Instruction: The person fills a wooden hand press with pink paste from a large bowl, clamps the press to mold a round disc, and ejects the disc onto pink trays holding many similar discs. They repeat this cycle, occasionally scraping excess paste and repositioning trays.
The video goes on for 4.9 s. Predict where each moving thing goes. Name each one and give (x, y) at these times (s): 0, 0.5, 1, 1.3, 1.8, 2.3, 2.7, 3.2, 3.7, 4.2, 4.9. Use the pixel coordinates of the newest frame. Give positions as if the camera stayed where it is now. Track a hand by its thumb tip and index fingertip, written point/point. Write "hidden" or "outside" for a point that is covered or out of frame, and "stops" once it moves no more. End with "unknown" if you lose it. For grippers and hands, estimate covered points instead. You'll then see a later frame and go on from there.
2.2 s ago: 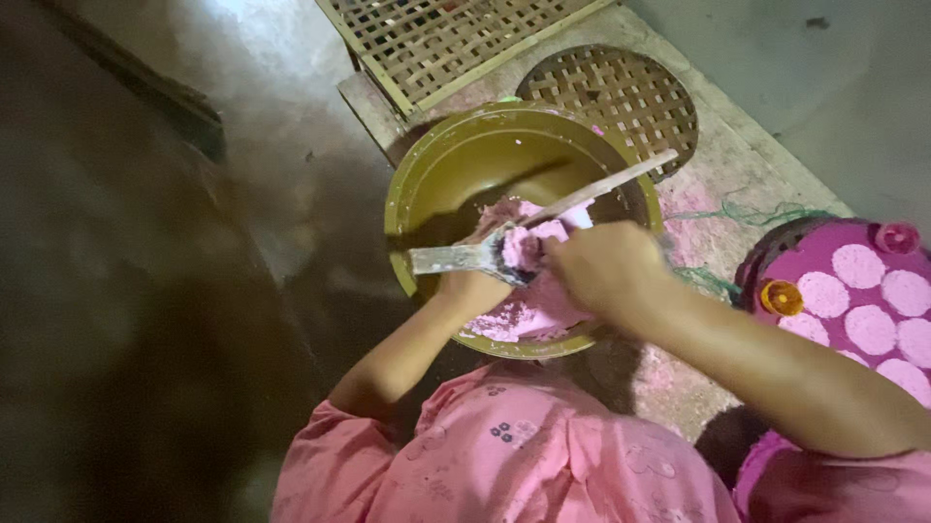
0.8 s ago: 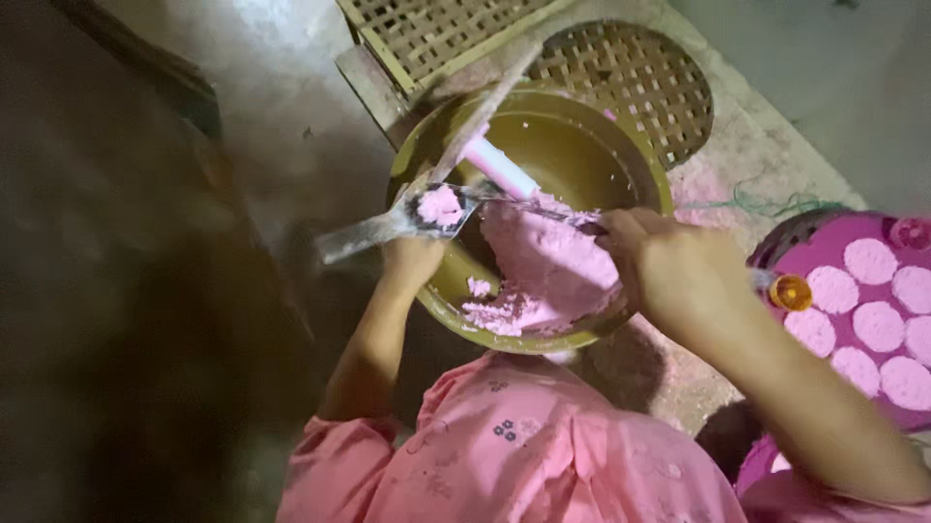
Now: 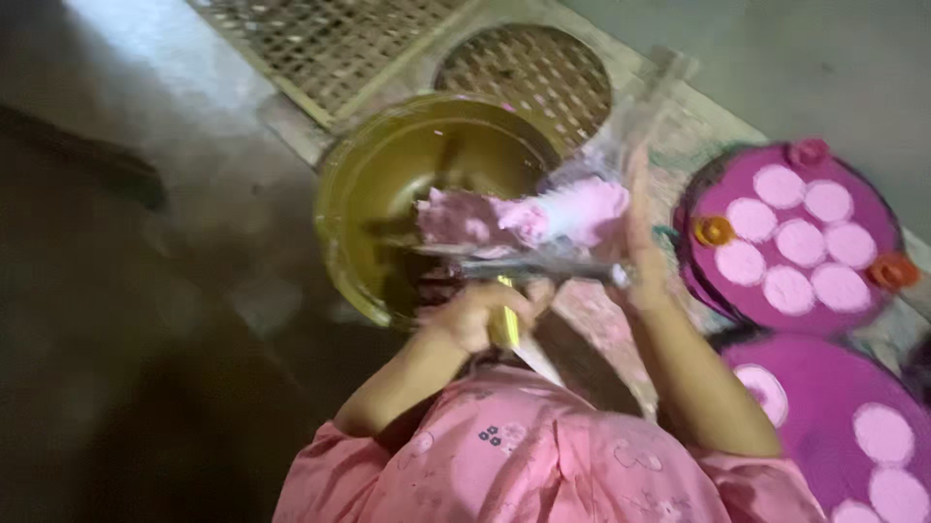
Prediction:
wooden hand press with brass barrel: (538, 244) (709, 443) outside (851, 515) (818, 471) (822, 472) (894, 521) outside outside outside outside
metal spoon: (456, 272) (441, 313) stops
white ring mold: (754, 397) (754, 397) (754, 397) (754, 397) (754, 397) (754, 397) (754, 397) (748, 441) (817, 498) (894, 466) (721, 384)
left hand: (525, 305)/(536, 294) (678, 462)/(701, 419) (842, 517)/(904, 452) (804, 350)/(883, 371) (761, 324)/(786, 338) (725, 358)/(736, 354) (679, 413)/(720, 388) (682, 442)/(777, 415) (750, 501)/(848, 470) (827, 441)/(838, 431) (673, 405)/(682, 394)
right hand: (565, 225)/(585, 163) (762, 517)/outside outside outside outside outside outside outside outside outside outside

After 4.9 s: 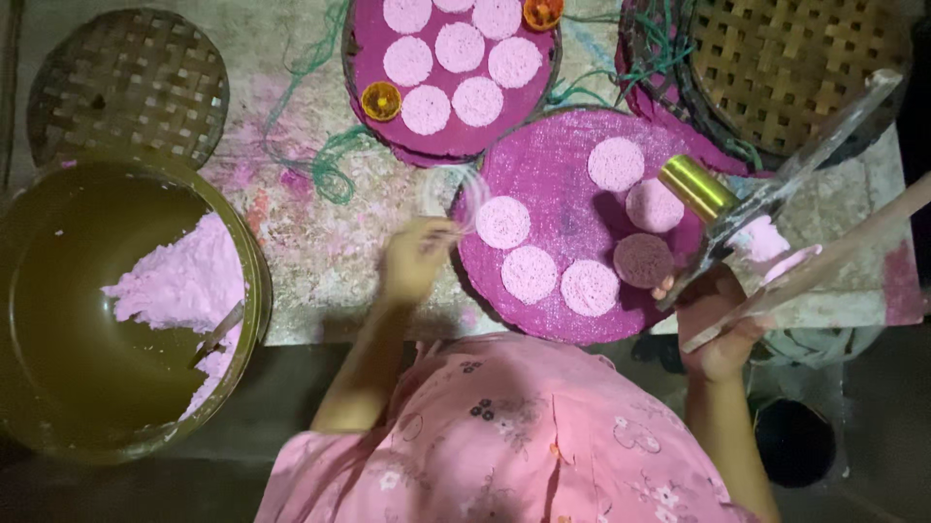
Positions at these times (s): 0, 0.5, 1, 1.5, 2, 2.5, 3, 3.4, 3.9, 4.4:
wooden hand press with brass barrel: (759, 240) (772, 293) (634, 261) (594, 218) (595, 199) (606, 197) (594, 191) (717, 242) (749, 271) (424, 380)
white ring mold: (452, 199) (570, 233) (570, 234) (571, 236) (571, 237) (571, 237) (571, 237) (570, 237) (550, 169) (534, 128)
left hand: (449, 242)/(451, 227) (541, 266)/(557, 260) (505, 150)/(585, 131) (483, 136)/(500, 147) (497, 111)/(511, 126) (504, 120)/(518, 130) (487, 99)/(520, 118) (559, 271)/(578, 190) (573, 225)/(585, 110) (419, 379)/(437, 331)
right hand: (773, 333)/(692, 270) (782, 381)/(701, 321) (691, 280)/(650, 312) (627, 242)/(650, 293) (615, 229)/(637, 229) (633, 224)/(655, 242) (621, 227)/(628, 229) (737, 316)/(698, 276) (719, 328)/(708, 306) (498, 363)/(482, 292)

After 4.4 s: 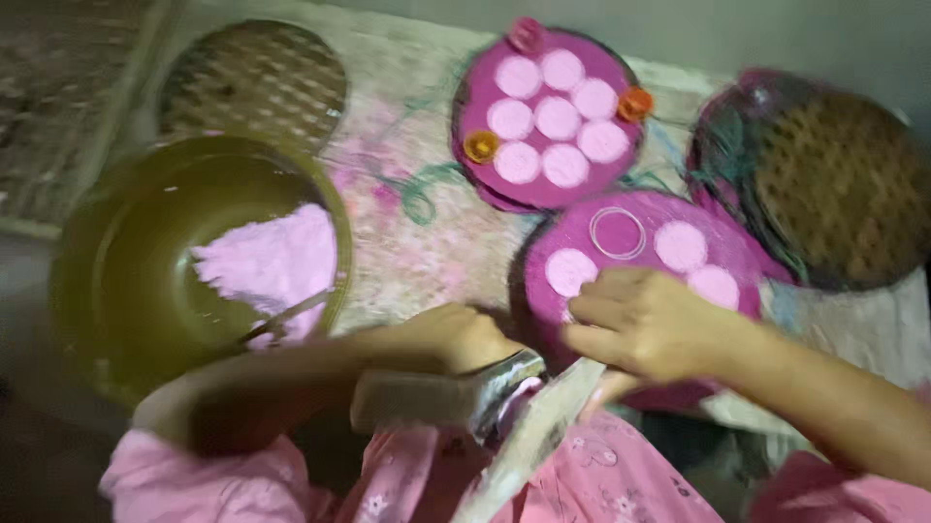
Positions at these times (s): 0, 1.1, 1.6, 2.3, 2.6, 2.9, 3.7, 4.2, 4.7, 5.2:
wooden hand press with brass barrel: (516, 414) (153, 287) (114, 322) (125, 329) (130, 325) (119, 312) (182, 280) (148, 289) (182, 279) (128, 289)
metal spoon: (284, 317) (284, 317) (284, 317) (322, 310) (302, 329) (303, 290) (152, 260) (178, 241) (174, 267) (172, 235)
left hand: (512, 412)/(531, 372) (189, 320)/(160, 290) (150, 312)/(113, 318) (165, 306)/(88, 317) (166, 307)/(116, 315) (161, 302)/(91, 305) (208, 301)/(152, 267) (182, 291)/(143, 268) (200, 290)/(156, 257) (128, 291)/(51, 252)
right hand: (591, 413)/(584, 347) (177, 274)/(115, 232) (277, 262)/(267, 245) (343, 293)/(345, 292) (346, 316)/(307, 318) (347, 272)/(295, 286) (200, 250)/(171, 240) (245, 214)/(211, 209) (198, 278)/(161, 261) (225, 221)/(192, 210)

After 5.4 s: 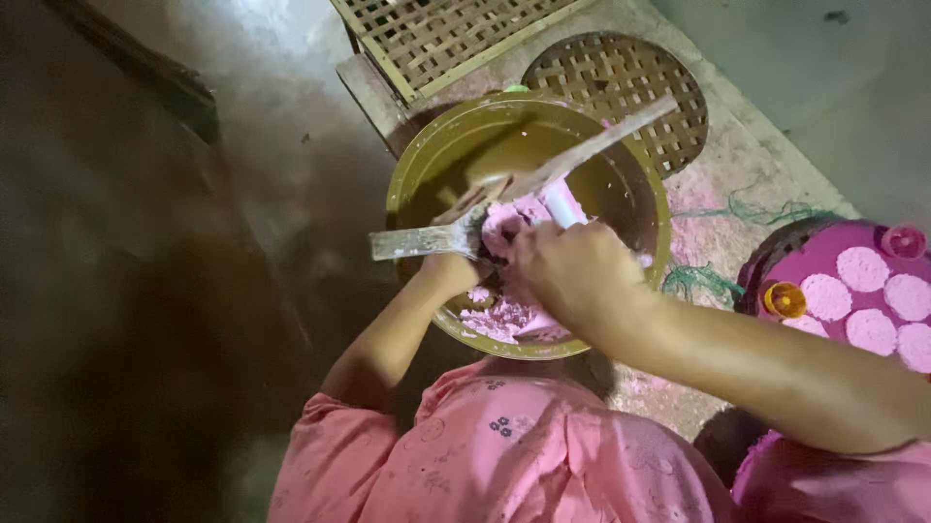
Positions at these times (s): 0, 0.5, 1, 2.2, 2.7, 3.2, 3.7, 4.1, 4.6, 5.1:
wooden hand press with brass barrel: (502, 225) (471, 196) (469, 178) outside outside outside outside outside outside outside
metal spoon: (551, 228) (513, 231) (530, 255) (515, 322) stops
white ring mold: (852, 493) (852, 493) (852, 493) (852, 493) (852, 493) (852, 493) outside outside outside outside
left hand: (506, 235)/(502, 185) (479, 203)/(446, 153) (484, 192)/(461, 145) outside (838, 506)/(858, 466) (701, 522)/(711, 472) outside/(813, 519) outside/(852, 521) outside (862, 442)/(889, 458)
right hand: (541, 253)/(544, 234) (530, 261)/(517, 214) (550, 282)/(539, 244) outside outside outside outside outside outside outside

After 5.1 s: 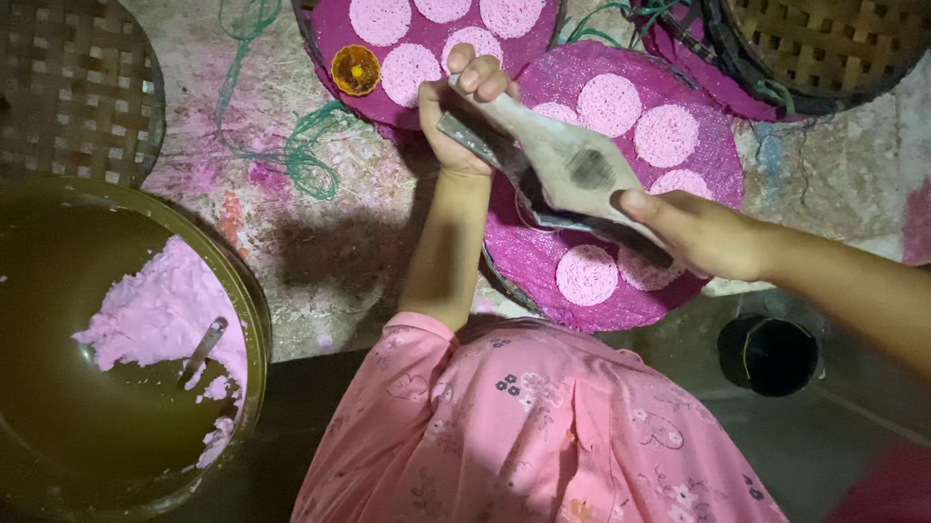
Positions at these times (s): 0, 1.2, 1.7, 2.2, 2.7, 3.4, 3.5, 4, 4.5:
wooden hand press with brass barrel: (575, 177) (583, 154) (576, 180) (754, 243) (785, 269) (824, 200) (797, 211) (779, 207) (798, 198)
white ring mold: (541, 206) (541, 206) (541, 206) (549, 195) (552, 197) (435, 209) (404, 240) (424, 263) (422, 256)
left hand: (431, 89)/(454, 76) (466, 56)/(486, 53) (451, 59)/(510, 53) (544, 234)/(558, 221) (538, 199)/(541, 194) (456, 243)/(397, 186) (425, 259)/(358, 201) (455, 278)/(399, 229) (480, 211)/(458, 174)
right hand: (629, 199)/(632, 254) (628, 180)/(638, 222) (618, 225)/(603, 202) (775, 335)/(731, 283) (794, 366)/(752, 282) (786, 237)/(809, 240) (766, 241)/(811, 251) (736, 242)/(800, 250) (719, 218)/(707, 195)

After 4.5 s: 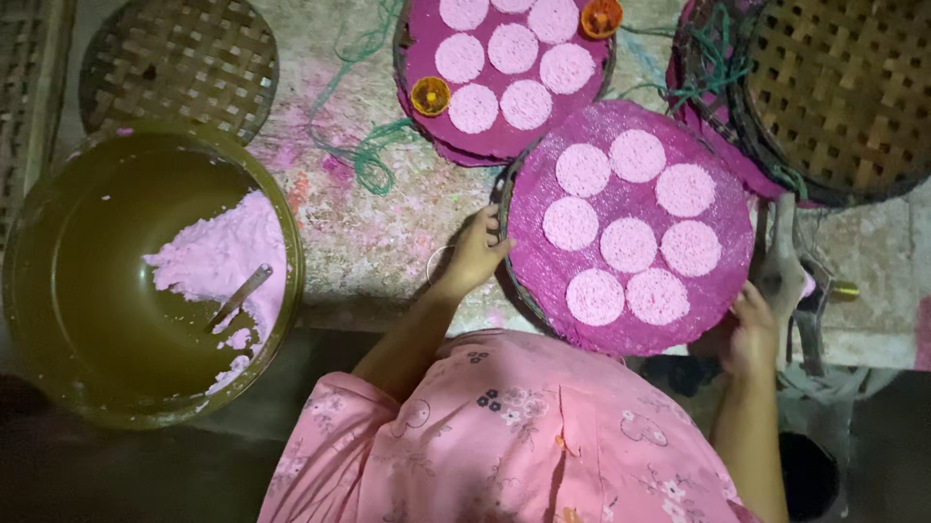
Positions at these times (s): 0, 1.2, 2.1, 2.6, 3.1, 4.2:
pink mesh cloth with paste discs: (628, 228) (597, 117) (641, 237) (642, 226) (666, 230) (908, 82)
dark-rimmed bamboo tray with pink liner: (623, 230) (589, 123) (625, 239) stops
left hand: (512, 241)/(499, 207) (463, 158)/(447, 131) (539, 245)/(527, 223) (535, 209)/(520, 176) (585, 166)/(579, 163) (699, 80)/(693, 57)
right hand: (733, 287)/(724, 266) (731, 151)/(729, 122) (745, 200)/(759, 194) (765, 198)/(773, 195) (781, 191)/(782, 188) outside/(929, 176)

